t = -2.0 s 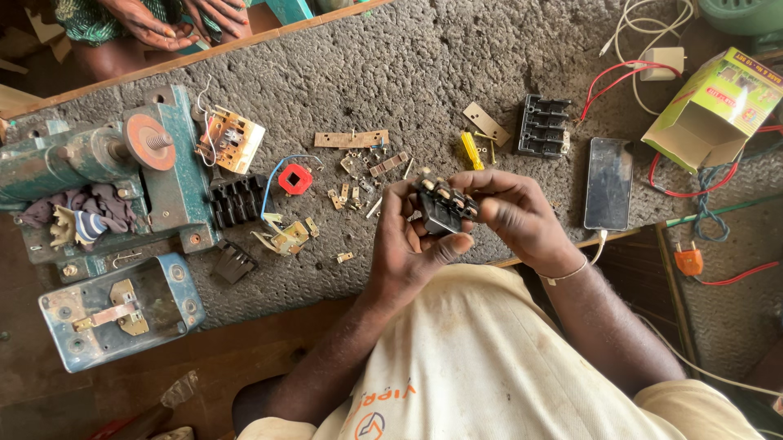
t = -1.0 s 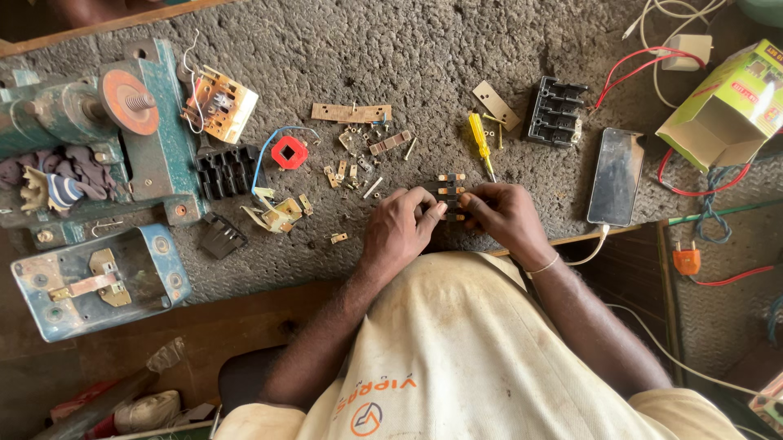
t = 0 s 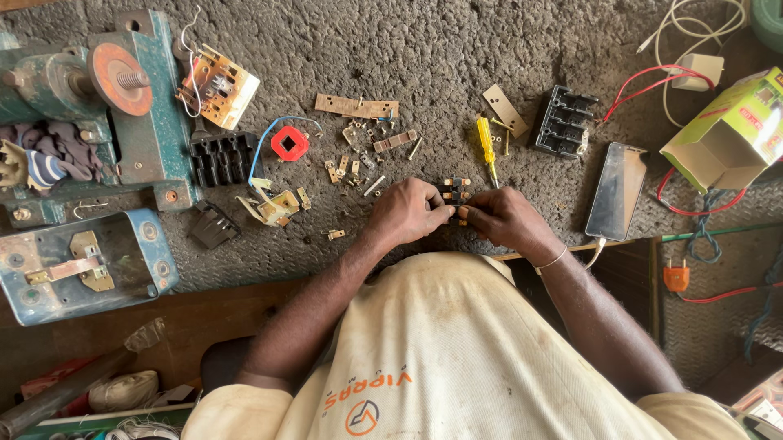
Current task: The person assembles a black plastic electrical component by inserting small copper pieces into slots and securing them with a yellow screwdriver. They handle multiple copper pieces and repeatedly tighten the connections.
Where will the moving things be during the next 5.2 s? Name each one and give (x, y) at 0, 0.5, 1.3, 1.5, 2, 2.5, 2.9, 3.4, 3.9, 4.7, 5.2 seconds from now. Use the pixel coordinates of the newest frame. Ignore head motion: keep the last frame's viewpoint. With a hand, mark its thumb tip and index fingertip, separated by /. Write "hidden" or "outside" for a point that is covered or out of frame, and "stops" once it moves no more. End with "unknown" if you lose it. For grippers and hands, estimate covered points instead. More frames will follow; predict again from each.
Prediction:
black plastic contact block with copper contacts: (454, 202) (454, 202) (456, 202) (454, 201) (454, 201) (454, 202) (454, 202) (453, 200) (444, 201) (455, 197) (437, 205)
left hand: (447, 214)/(435, 214) (449, 213)/(439, 213) (443, 210)/(435, 211) (443, 209)/(431, 210) (443, 208)/(431, 208) (441, 209)/(431, 210) (441, 210)/(430, 211) (433, 216)/(417, 199) (445, 221)/(435, 183) (459, 218)/(441, 187) (441, 226)/(413, 206)
right hand: (460, 210)/(470, 227) (460, 211)/(467, 221) (468, 208)/(469, 221) (469, 208)/(467, 216) (467, 206)/(466, 214) (467, 207)/(466, 212) (467, 207)/(465, 213) (496, 197)/(487, 199) (491, 222)/(488, 182) (500, 213)/(495, 181) (507, 192)/(509, 179)

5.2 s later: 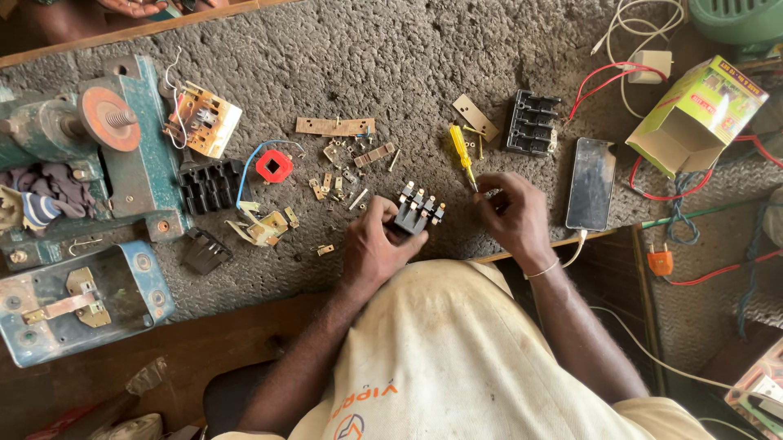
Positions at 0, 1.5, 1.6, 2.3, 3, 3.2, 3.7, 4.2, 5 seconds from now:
black plastic contact block with copper contacts: (415, 213) (448, 189) stops
U-shaped brass bracket: (251, 225) (253, 225) (257, 224) (224, 223) (304, 240) (360, 230) (414, 223) stops
left hand: (420, 232)/(391, 215) (269, 227)/(236, 225) (274, 233)/(248, 231) (229, 241)/(208, 217) (275, 263)/(269, 246) (359, 244)/(336, 224) (404, 226)/(410, 203) (397, 224)/(405, 201) (401, 220)/(408, 197)
right hand: (480, 193)/(479, 181) (428, 223)/(453, 156) (425, 225)/(454, 158) (399, 224)/(405, 161) (369, 289)/(355, 217) (367, 276)/(366, 207) (430, 221)/(434, 212) stops

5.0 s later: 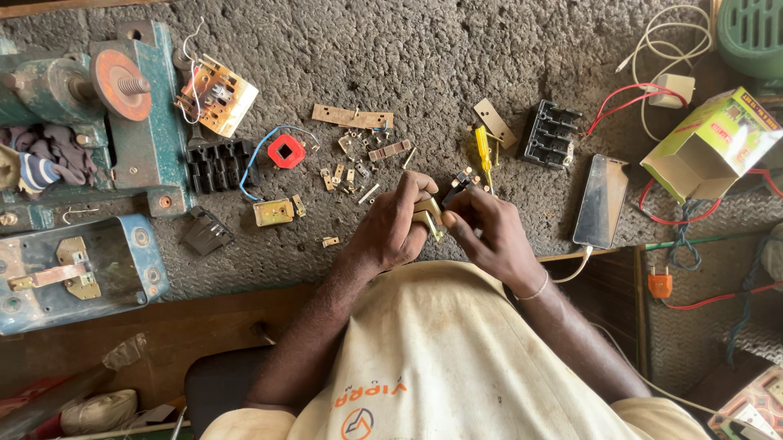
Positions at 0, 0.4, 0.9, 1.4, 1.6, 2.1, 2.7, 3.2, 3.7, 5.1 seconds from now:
left hand: (416, 214)/(426, 191) (415, 216)/(425, 190) (414, 216)/(426, 190) (415, 214)/(429, 187) (417, 213)/(429, 185) (412, 220)/(436, 188) (428, 199)/(441, 168) (421, 199)/(433, 156) (419, 202)/(432, 155) (417, 201)/(437, 163)
right hand: (448, 220)/(448, 213) (450, 223)/(448, 212) (453, 221)/(448, 211) (456, 222)/(450, 216) (453, 223)/(448, 208) (469, 225)/(453, 223) (452, 220)/(460, 226) (454, 223)/(456, 218) (451, 223)/(454, 221) (455, 229)/(457, 227)

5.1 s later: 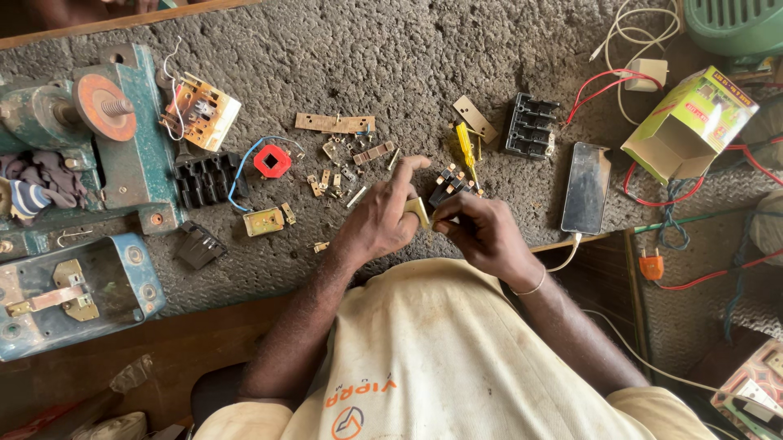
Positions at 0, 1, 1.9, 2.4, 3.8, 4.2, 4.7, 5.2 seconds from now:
black plastic contact block with copper contacts: (450, 188) (451, 193) (479, 174) (487, 178) (443, 204) (431, 224) (431, 251) (434, 253)
U-shaped brass bracket: (417, 211) (395, 201) (398, 206) (434, 199) (419, 218) hidden hidden hidden
left hand: (403, 201)/(420, 162) (392, 204)/(410, 182) (415, 215)/(412, 186) (463, 224)/(448, 178) (451, 249)/(438, 182) (418, 253)/(441, 192) (433, 294)/(444, 210) (450, 268)/(450, 214)
right hand: (441, 226)/(443, 223) (446, 227)/(464, 161) (487, 207)/(475, 145) (531, 195)/(473, 166) (475, 250)/(457, 168) (433, 298)/(462, 180) (437, 310)/(468, 202) (438, 308)/(471, 203)

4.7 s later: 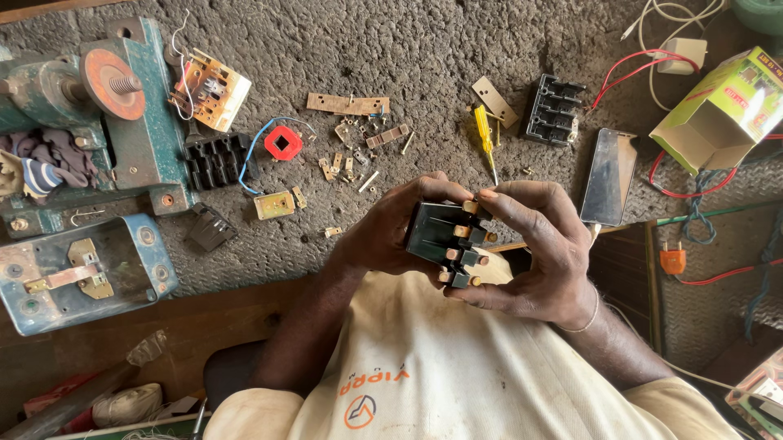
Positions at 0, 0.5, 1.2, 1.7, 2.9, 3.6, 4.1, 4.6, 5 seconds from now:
black plastic contact block with copper contacts: (448, 241) (451, 242) (453, 241) (445, 229) (439, 223) (437, 225) (434, 222) (437, 220) (429, 215)
left hand: (447, 284)/(462, 198) (466, 258)/(468, 201) (463, 253)/(471, 201) (454, 245)/(457, 193) (448, 246)/(449, 190) (443, 260)/(449, 190) (442, 263)/(451, 196) (437, 261)/(447, 194) (436, 251)/(439, 184)
right hand: (452, 301)/(489, 190) (453, 299)/(493, 191) (451, 300)/(495, 191) (560, 179)/(553, 150) (518, 231)/(518, 242) (464, 271)/(444, 262) (457, 267)/(438, 253) (487, 240)/(478, 228) (497, 173)/(489, 147)

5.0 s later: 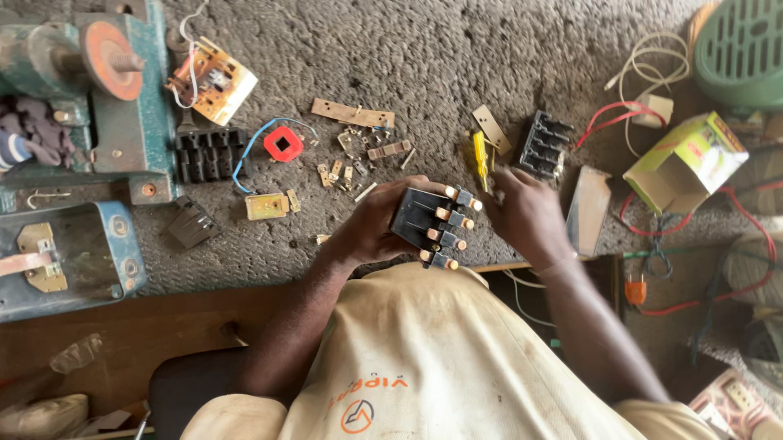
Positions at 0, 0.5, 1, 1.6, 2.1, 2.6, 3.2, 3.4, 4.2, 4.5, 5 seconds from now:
yellow screwdriver: (481, 159) (503, 135) (531, 265) (519, 258) (511, 262) (511, 286) (519, 288) (523, 293) (550, 302) (535, 297) (531, 310)
right hand: (489, 193)/(483, 168) (491, 167)/(505, 124) (596, 242)/(513, 238) (576, 238)/(504, 235) (481, 270)/(561, 238) (472, 281)/(558, 273) (486, 283)/(557, 284) (512, 287)/(499, 256) (537, 297)/(523, 269) (505, 284)/(513, 264) (591, 319)/(510, 272)

